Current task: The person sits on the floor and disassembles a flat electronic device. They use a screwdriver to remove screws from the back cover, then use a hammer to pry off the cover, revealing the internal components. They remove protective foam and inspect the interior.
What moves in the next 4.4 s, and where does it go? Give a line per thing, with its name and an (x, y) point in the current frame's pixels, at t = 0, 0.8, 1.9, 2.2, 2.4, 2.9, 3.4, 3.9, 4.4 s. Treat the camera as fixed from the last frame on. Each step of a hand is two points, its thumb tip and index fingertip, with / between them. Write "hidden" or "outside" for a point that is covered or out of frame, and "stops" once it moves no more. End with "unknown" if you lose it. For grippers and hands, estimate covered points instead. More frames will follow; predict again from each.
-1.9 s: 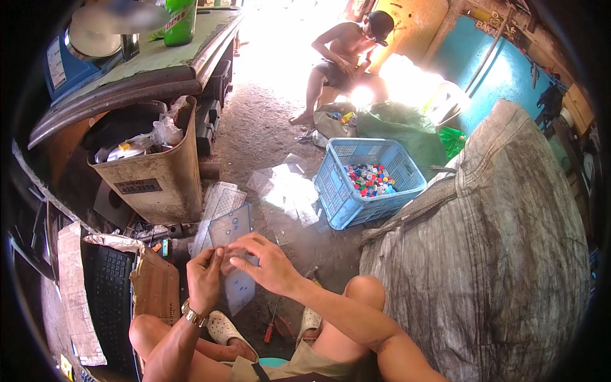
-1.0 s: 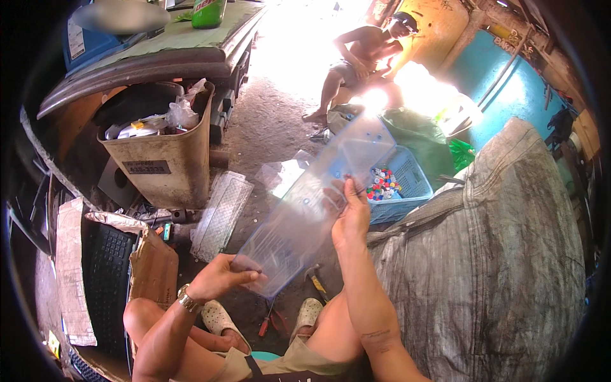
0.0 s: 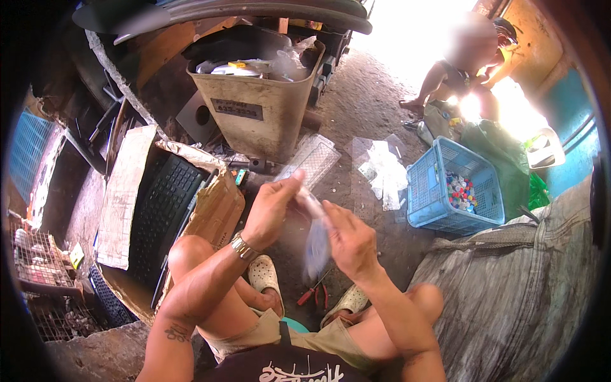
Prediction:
clear plastic keyboard membrane sheet: (313, 215) (348, 212) (337, 208) (344, 203) (327, 211) (348, 211) (351, 221) (347, 197) (310, 168)
left hand: (305, 179)/(309, 192) (332, 214)/(333, 218) (329, 209)/(327, 214) (331, 217)/(332, 220) (321, 196)/(320, 203) (333, 211)/(337, 219) (337, 227)/(336, 230) (328, 225)/(320, 222) (293, 180)/(278, 162)
right hand: (325, 222)/(326, 202) (378, 188)/(364, 201) (353, 201)/(352, 217) (371, 196)/(358, 199) (340, 222)/(331, 227) (363, 193)/(358, 210) (380, 190)/(366, 197) (367, 178)/(366, 170) (299, 180)/(301, 181)

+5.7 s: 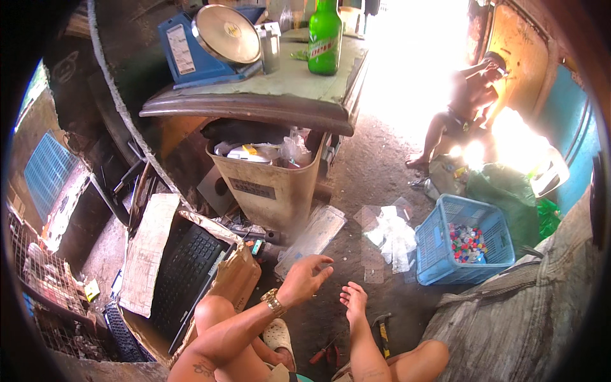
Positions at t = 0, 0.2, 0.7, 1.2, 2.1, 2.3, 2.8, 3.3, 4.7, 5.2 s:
green glass soda bottle with straw: (325, 40) (325, 40) (325, 40) (325, 32) (347, 333) (340, 345) (327, 357) (326, 358) (329, 353) (384, 335)
left hand: (331, 271)/(329, 262) (323, 251)/(323, 244) (331, 18)/(302, 19) (348, 6)/(319, 1) (345, 353)/(357, 328) (333, 366)/(348, 341) (325, 365)/(336, 349) (322, 363)/(336, 353) (328, 364)/(338, 348) (378, 343)/(394, 311)
right hand: (349, 287)/(349, 282) (376, 289)/(377, 281) (387, 297)/(387, 291) (380, 290)/(380, 283) (389, 311)/(393, 302) (388, 313)/(391, 304) (383, 316)/(386, 306) (379, 318)/(382, 307) (377, 319)/(379, 307) (366, 316)/(369, 306)

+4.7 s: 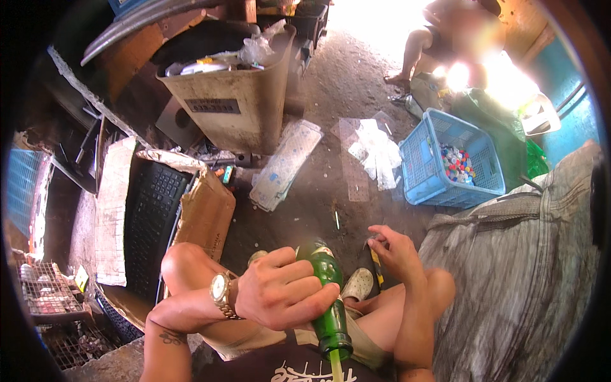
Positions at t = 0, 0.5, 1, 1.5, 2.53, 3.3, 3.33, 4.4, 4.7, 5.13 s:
green glass soda bottle with straw: (325, 294) (405, 266) outside outside outside stops
green foil snack wrapper: outside outside outside outside hidden hidden hidden (328, 187) (322, 189) (327, 203)
left hand: (326, 307)/(336, 285) (395, 279)/(422, 229) unknown
right hand: (371, 243)/(372, 227) (359, 239)/(360, 226) (356, 234)/(358, 221) (359, 227)/(361, 214) (405, 230)/(404, 214) (404, 297)/(403, 295) (404, 296)/(404, 295) (355, 184)/(354, 172) (346, 184)/(345, 184) (351, 191)/(353, 188)

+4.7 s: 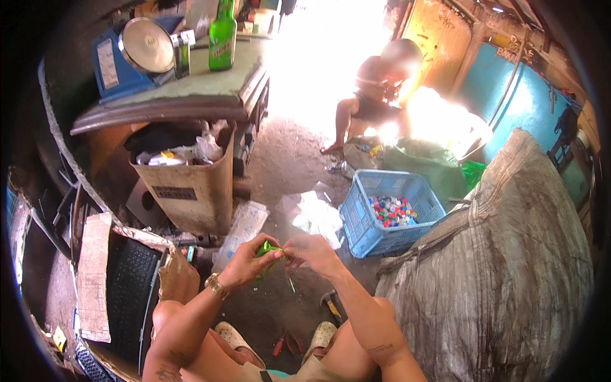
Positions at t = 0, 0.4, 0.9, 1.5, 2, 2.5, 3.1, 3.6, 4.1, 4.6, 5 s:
green foil snack wrapper: (267, 256) (271, 265) (275, 266) (236, 260) (247, 275) (248, 281) (202, 166) (203, 149) (203, 140) (201, 158) (201, 158)
green snack cake on paper liner: hidden hidden hidden hidden hidden (253, 274) (324, 223) (325, 218) (327, 215) (299, 225) (263, 244)
left hand: (281, 253)/(276, 247) (280, 258)/(281, 259) (269, 271)/(273, 266) (227, 226)/(232, 232) (246, 237)/(249, 240) (242, 244)/(251, 252) (177, 154)/(175, 155) (216, 151)/(208, 152) (212, 144)/(201, 143) (274, 259)/(259, 206) (263, 268)/(257, 236)
right hand: (285, 249)/(284, 250) (289, 254)/(290, 251) (283, 267)/(281, 260) (257, 300)/(258, 296) (263, 266)/(260, 249) (262, 278)/(261, 261) (343, 223)/(342, 213) (343, 220)/(343, 209) (343, 216)/(345, 206) (315, 230)/(317, 218) (293, 248)/(290, 240)

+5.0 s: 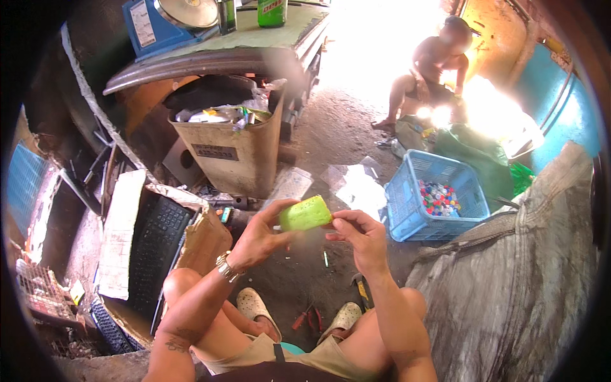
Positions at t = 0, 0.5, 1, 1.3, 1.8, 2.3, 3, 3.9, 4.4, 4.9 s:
green snack cake on paper liner: (305, 214) (307, 218) (307, 222) (308, 227) (310, 234) (296, 212) (340, 204) (156, 223) (248, 296) (267, 288)
left hand: (301, 239)/(299, 204) (305, 241)/(302, 208) (302, 242)/(304, 210) (303, 247)/(307, 215) (303, 250)/(308, 222) (275, 233)/(296, 205) (319, 238)/(323, 186) (249, 348)/(332, 318) (222, 324)/(311, 299) (233, 318)/(314, 293)
right hand: (337, 222)/(334, 213) (345, 221)/(339, 215) (349, 216)/(339, 210) (343, 226)/(337, 224) (343, 227)/(340, 225) (326, 224)/(316, 232) (359, 222)/(336, 221) (315, 255)/(317, 246) (310, 266)/(306, 252) (303, 270)/(305, 257)

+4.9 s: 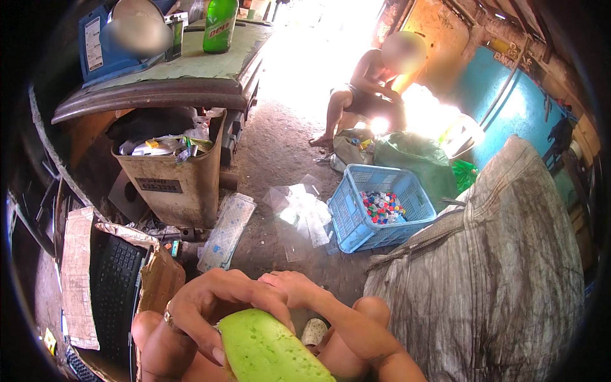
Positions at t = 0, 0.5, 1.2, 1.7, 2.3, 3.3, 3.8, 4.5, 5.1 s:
green snack cake on paper liner: (269, 350) (231, 366) (171, 360) (280, 275) (280, 259) (193, 62) stops
left hand: (216, 361)/(285, 325) outside/(297, 341) (192, 381)/(254, 372) (266, 298)/(290, 243) (257, 273)/(266, 236) (142, 70)/(145, 43) (107, 235)/(104, 225) (128, 304)/(108, 285) (106, 294)/(92, 290)
right hand: (262, 297)/(261, 284) (263, 298)/(261, 285) (266, 302)/(265, 289) (311, 257)/(274, 259) (315, 248)/(304, 253) (281, 266)/(282, 257) (303, 255)/(315, 253) (293, 283)/(297, 276) (288, 285)/(290, 277)

